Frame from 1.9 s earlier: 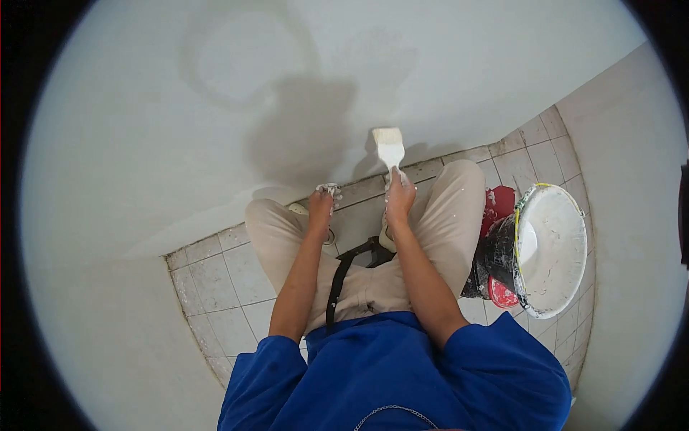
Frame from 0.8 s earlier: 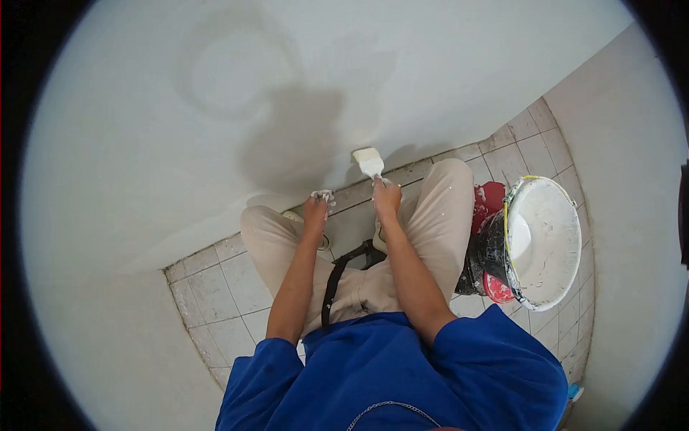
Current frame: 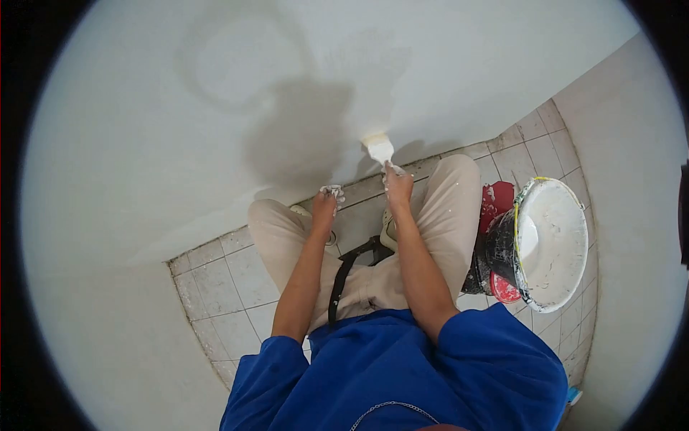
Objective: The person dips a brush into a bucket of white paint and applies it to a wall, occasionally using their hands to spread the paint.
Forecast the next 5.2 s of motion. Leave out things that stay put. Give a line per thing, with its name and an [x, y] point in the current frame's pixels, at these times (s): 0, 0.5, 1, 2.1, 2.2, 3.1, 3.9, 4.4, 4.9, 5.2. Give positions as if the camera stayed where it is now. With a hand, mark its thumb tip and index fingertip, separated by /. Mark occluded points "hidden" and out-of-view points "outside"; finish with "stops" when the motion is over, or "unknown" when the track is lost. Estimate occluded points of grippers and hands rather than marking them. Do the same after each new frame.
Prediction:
white paint brush: [381, 151] [380, 145] [374, 154] [379, 149] [378, 162] [359, 144] [422, 116] [448, 119] [564, 254] [533, 258]
left hand: [332, 194]/[337, 188] [333, 194]/[338, 188] [336, 193]/[342, 188] [333, 194]/[340, 188] [336, 195]/[341, 189] [330, 196]/[335, 190] [336, 191]/[342, 184] [344, 188]/[347, 185] [480, 204]/[485, 192] [517, 251]/[524, 238]
right hand: [385, 163]/[381, 172] [388, 157]/[383, 167] [378, 166]/[375, 173] [388, 165]/[381, 176] [383, 173]/[379, 183] [366, 168]/[360, 179] [428, 139]/[418, 146] [454, 149]/[446, 153] [571, 271]/[568, 271] [538, 266]/[542, 268]

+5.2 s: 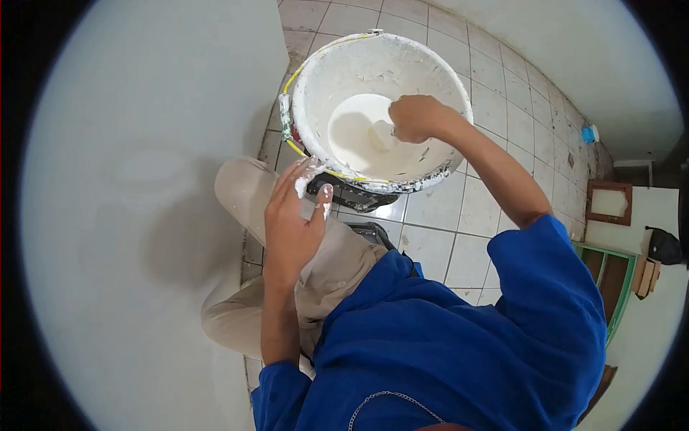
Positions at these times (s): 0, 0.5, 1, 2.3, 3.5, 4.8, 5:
white paint brush: [384, 134] [412, 121] [437, 148] [81, 299] [185, 293] hidden [139, 284]
left hand: [322, 189]/[314, 169] [325, 196]/[314, 172] [303, 202]/[290, 177] [217, 299]/[213, 293] [212, 314]/[208, 307] [220, 303]/[218, 297] [216, 304]/[212, 298]
right hand: [396, 134]/[406, 127] [444, 134]/[448, 115] [456, 173]/[459, 169] [106, 308]/[116, 312] [201, 296]/[211, 299] unknown

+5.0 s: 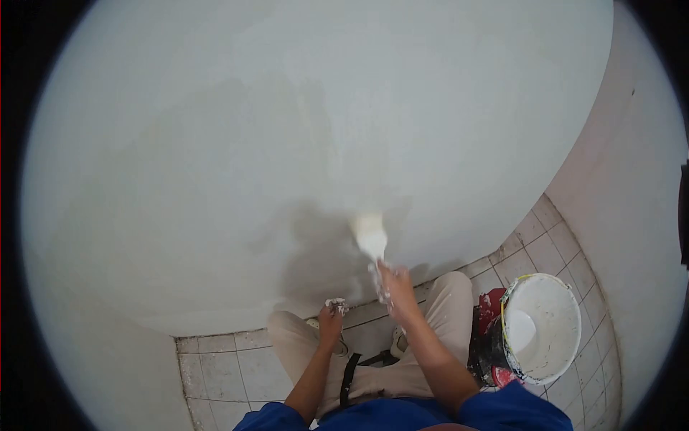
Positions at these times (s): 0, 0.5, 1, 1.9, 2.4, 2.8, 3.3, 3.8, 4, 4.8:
white paint brush: [372, 240] [405, 74] [403, 235] [386, 187] [385, 194] [355, 163] [390, 109] [383, 101] [353, 200] [379, 212]
left hand: [340, 307]/[343, 302] [330, 290]/[336, 279] [334, 313]/[338, 305] [326, 319]/[332, 307] [325, 316]/[330, 306] [326, 315]/[329, 306] [324, 316]/[330, 306] [327, 311]/[330, 304] [322, 316]/[328, 306] [322, 316]/[328, 306]
right hand: [380, 259]/[373, 270] [426, 120]/[406, 137] [415, 262]/[413, 260] [414, 204]/[413, 184] [412, 213]/[395, 198] [381, 203]/[363, 189] [406, 131]/[399, 117] [396, 139]/[387, 108] [379, 232]/[355, 223] [391, 225]/[377, 211]

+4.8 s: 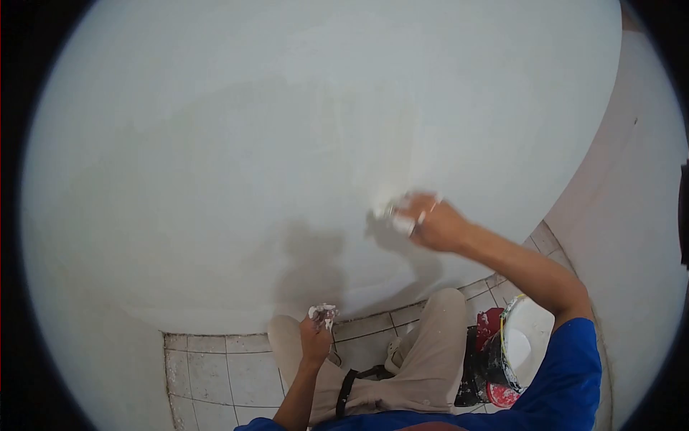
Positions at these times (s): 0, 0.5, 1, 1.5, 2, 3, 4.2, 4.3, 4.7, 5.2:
white paint brush: [392, 215] [399, 238] [505, 216] [535, 342] [521, 346] [541, 335] [558, 207] [531, 252] [612, 178] [553, 225]
left hand: [324, 319]/[331, 309] [324, 317]/[331, 308] [321, 316]/[329, 306] [410, 304]/[418, 298] [458, 343]/[464, 333] [460, 344]/[467, 339] [440, 348]/[442, 341] [438, 347]/[440, 341] [461, 343]/[463, 337] [447, 342]/[450, 337]
right hand: [403, 230]/[391, 215] [416, 265]/[401, 252] [516, 217]/[515, 205] [542, 339]/[543, 337] [519, 350]/[521, 347] [557, 332]/[551, 330] [558, 246]/[559, 234] [538, 278]/[533, 266] [609, 201]/[621, 190] [553, 242]/[560, 230]

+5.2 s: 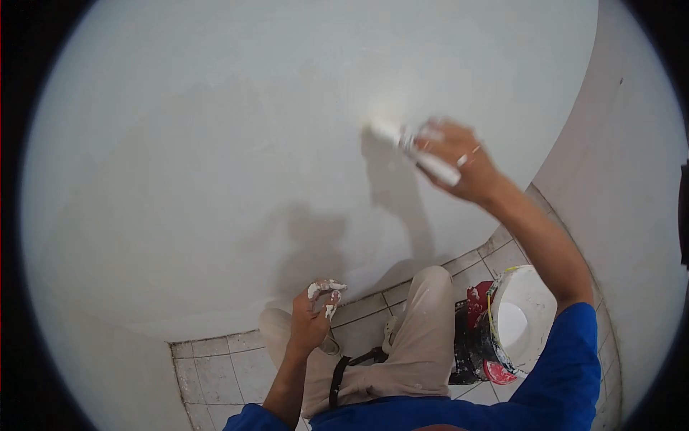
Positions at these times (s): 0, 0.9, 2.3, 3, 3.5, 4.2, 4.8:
white paint brush: [404, 142] [367, 135] [335, 213] [288, 145] [264, 174] [210, 162] [336, 225]
left hand: [334, 294]/[337, 289] [336, 299]/[337, 292] [309, 304]/[311, 298] [302, 311]/[304, 305] [280, 311]/[281, 305] [272, 309]/[273, 302] [275, 315]/[275, 306]
right hand: [419, 162]/[411, 144] [392, 179]/[371, 169] [351, 231]/[336, 218] [310, 159]/[297, 154] [276, 188]/[261, 173] [224, 188]/[210, 175] [350, 242]/[349, 235]

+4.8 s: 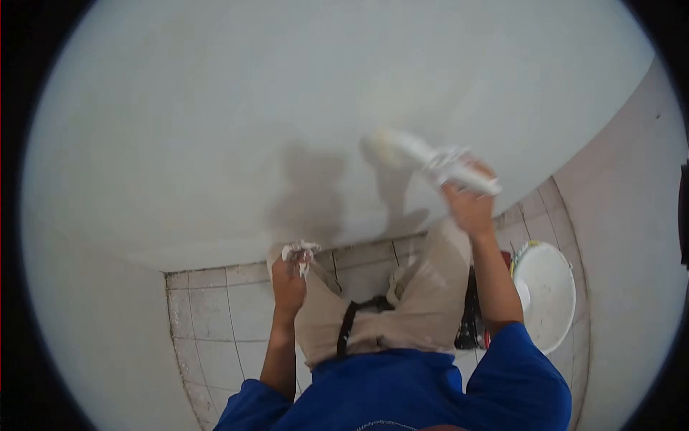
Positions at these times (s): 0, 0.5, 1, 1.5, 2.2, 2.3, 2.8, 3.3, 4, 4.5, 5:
white paint brush: [426, 155] [416, 207] [503, 223] [565, 318] [549, 330] [551, 331] [542, 331] [528, 315] [519, 313] hidden hidden
black plastic stool with red top: [474, 312] [474, 312] [474, 312] [474, 312] [460, 296] [464, 295] [470, 306] stops
small dark plastic stool: [376, 305] [376, 305] [376, 305] [376, 305] [376, 305] [376, 305] [376, 305] [376, 305] [376, 305] [363, 309] [350, 312]
left hand: [308, 254]/[309, 243] [358, 256]/[360, 247] [405, 246]/[405, 246] [496, 283]/[488, 288] [484, 302]/[493, 311] [485, 303]/[493, 313] [488, 304]/[497, 312] [484, 311]/[475, 317] [461, 304]/[474, 305] [375, 315]/[388, 305] [320, 256]/[330, 253]
right hand: [439, 178]/[440, 170] [424, 215]/[426, 212] [506, 274]/[520, 236] [565, 325]/[570, 323] [549, 334]/[552, 332] [549, 334]/[553, 330] [539, 332]/[544, 331] [528, 315]/[533, 312] [518, 314]/[523, 303] [425, 298]/[425, 292] [312, 297]/[314, 296]

